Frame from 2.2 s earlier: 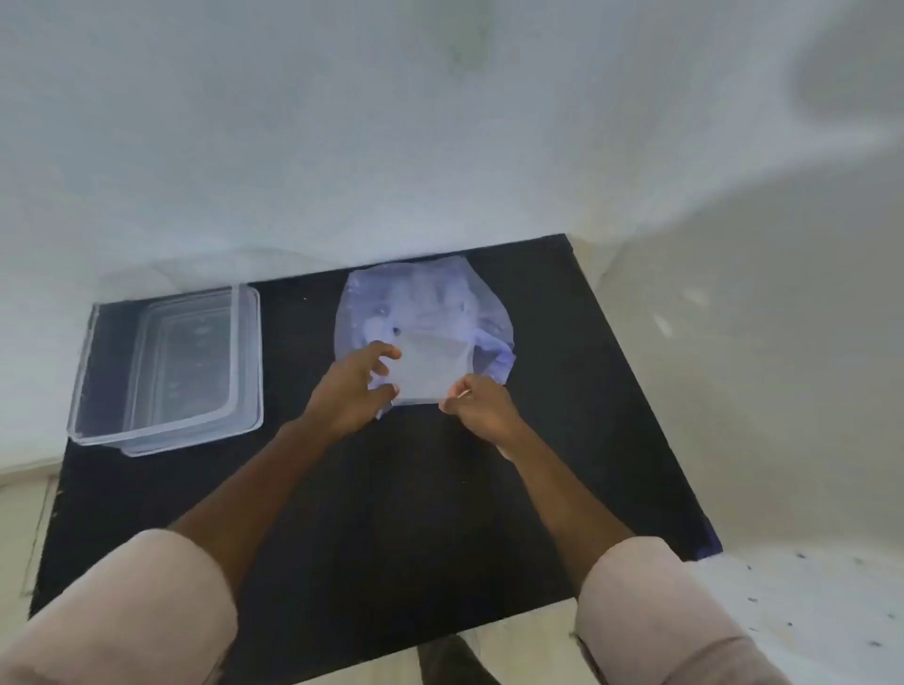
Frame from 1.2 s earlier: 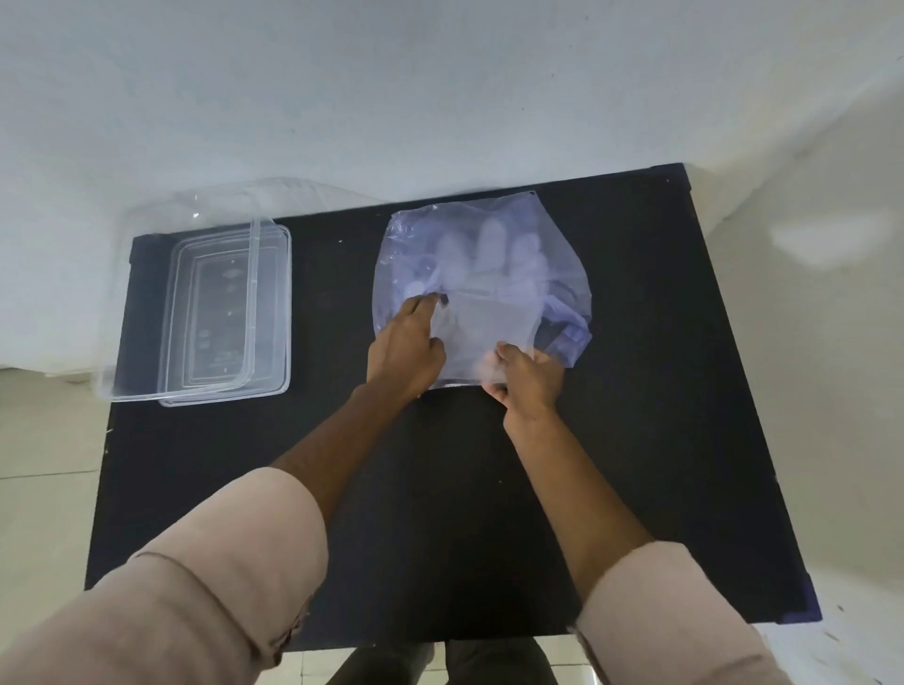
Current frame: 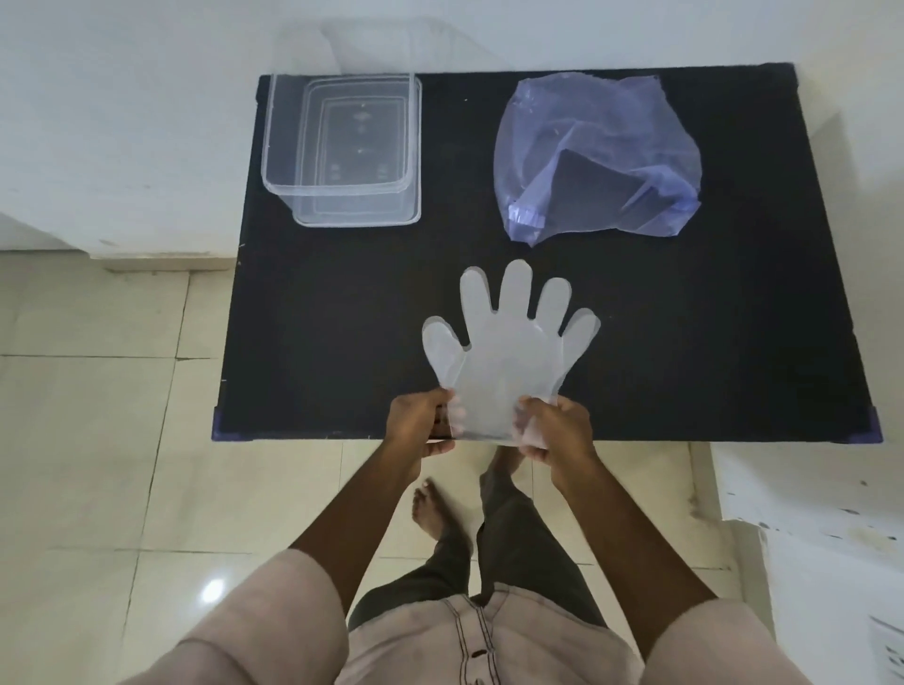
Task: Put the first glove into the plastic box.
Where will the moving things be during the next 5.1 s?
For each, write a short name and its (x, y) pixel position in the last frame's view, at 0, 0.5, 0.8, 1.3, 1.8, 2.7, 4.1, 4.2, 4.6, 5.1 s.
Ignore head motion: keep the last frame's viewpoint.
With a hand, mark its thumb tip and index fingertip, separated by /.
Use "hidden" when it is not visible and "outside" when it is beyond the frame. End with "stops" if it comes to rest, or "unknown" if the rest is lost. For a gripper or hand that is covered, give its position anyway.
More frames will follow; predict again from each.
transparent plastic glove: (508, 356) (508, 357) (509, 356) (499, 351) (497, 350) (574, 299) (519, 294) (518, 292) (548, 256) (532, 257)
transparent plastic glove: (508, 359) (507, 357) (508, 356) (489, 371) stops
left hand: (447, 391)/(457, 404) (448, 403)/(458, 415) (448, 406)/(458, 414) (463, 435)/(442, 397) (477, 462)/(450, 409) (491, 345)/(477, 304) (444, 161)/(456, 174) (445, 163)/(454, 180) (479, 206)/(489, 205) (481, 203)/(489, 209)
right hand: (519, 395)/(526, 402) (451, 457)/(473, 425) (464, 420)/(477, 419) (488, 383)/(496, 386) (494, 371)/(503, 370) (571, 201)/(581, 213) (551, 137)/(546, 151) (550, 135)/(546, 148) (579, 127)/(566, 148) (591, 127)/(573, 150)

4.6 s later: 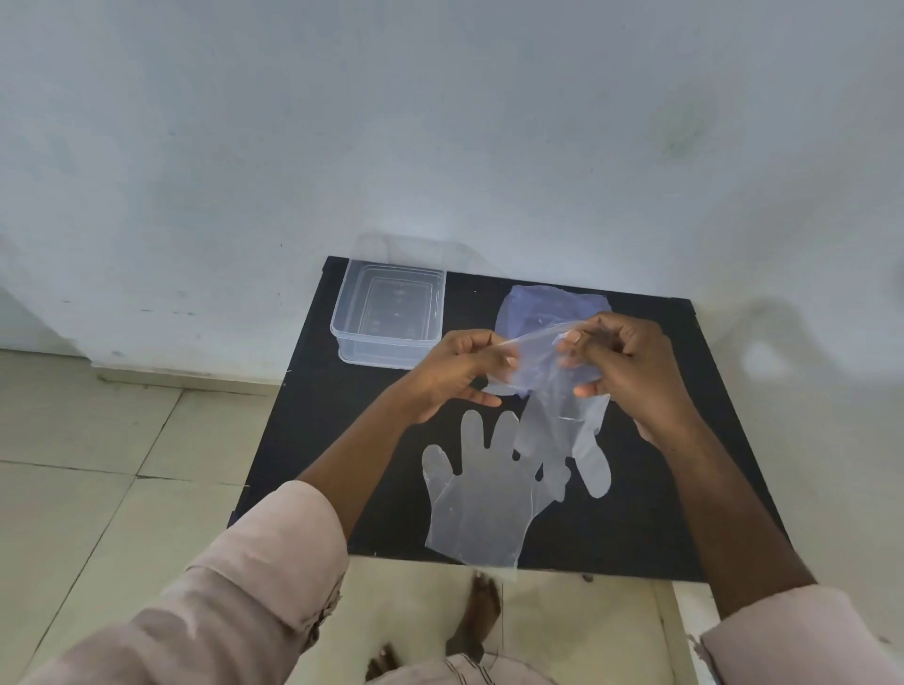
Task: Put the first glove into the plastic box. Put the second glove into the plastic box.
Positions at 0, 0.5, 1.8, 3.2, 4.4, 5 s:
transparent plastic glove: (558, 398) (554, 391) (418, 265) (401, 289) (394, 306) (394, 306)
left hand: (512, 364)/(515, 365) (515, 363)/(520, 367) (388, 209)/(393, 220) (369, 304)/(370, 310) (442, 307)/(451, 305) (467, 468)/(472, 466)
right hand: (575, 331)/(566, 340) (583, 333)/(573, 342) (443, 211)/(433, 219) (407, 311)/(407, 312) (466, 303)/(461, 302) (515, 485)/(511, 490)

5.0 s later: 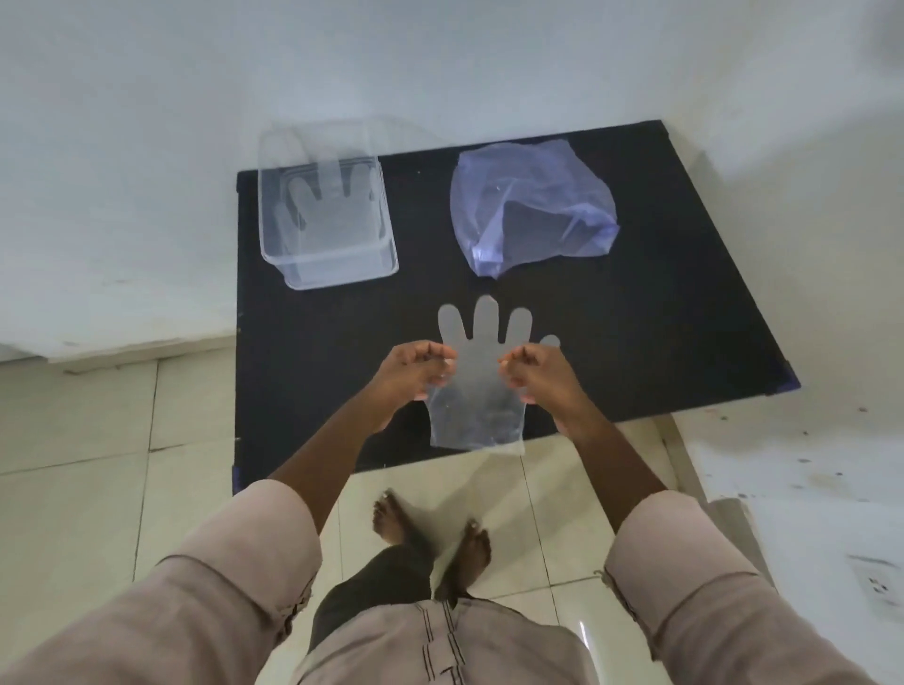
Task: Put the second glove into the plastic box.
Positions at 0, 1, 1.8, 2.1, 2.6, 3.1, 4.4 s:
transparent plastic glove: (480, 381) (485, 364) (470, 342) (476, 322) (454, 273) (376, 214) (339, 210)
left hand: (450, 365)/(455, 361) (453, 412)/(449, 406) (441, 337)/(446, 336) (440, 295)/(446, 300) (372, 214)/(388, 227) (272, 117)/(287, 131) (304, 221)/(307, 231)
right hand: (504, 368)/(501, 374) (523, 397)/(518, 403) (509, 320)/(506, 325) (507, 274)/(501, 284) (460, 193)/(454, 205) (349, 104)/(341, 104) (351, 202)/(356, 211)

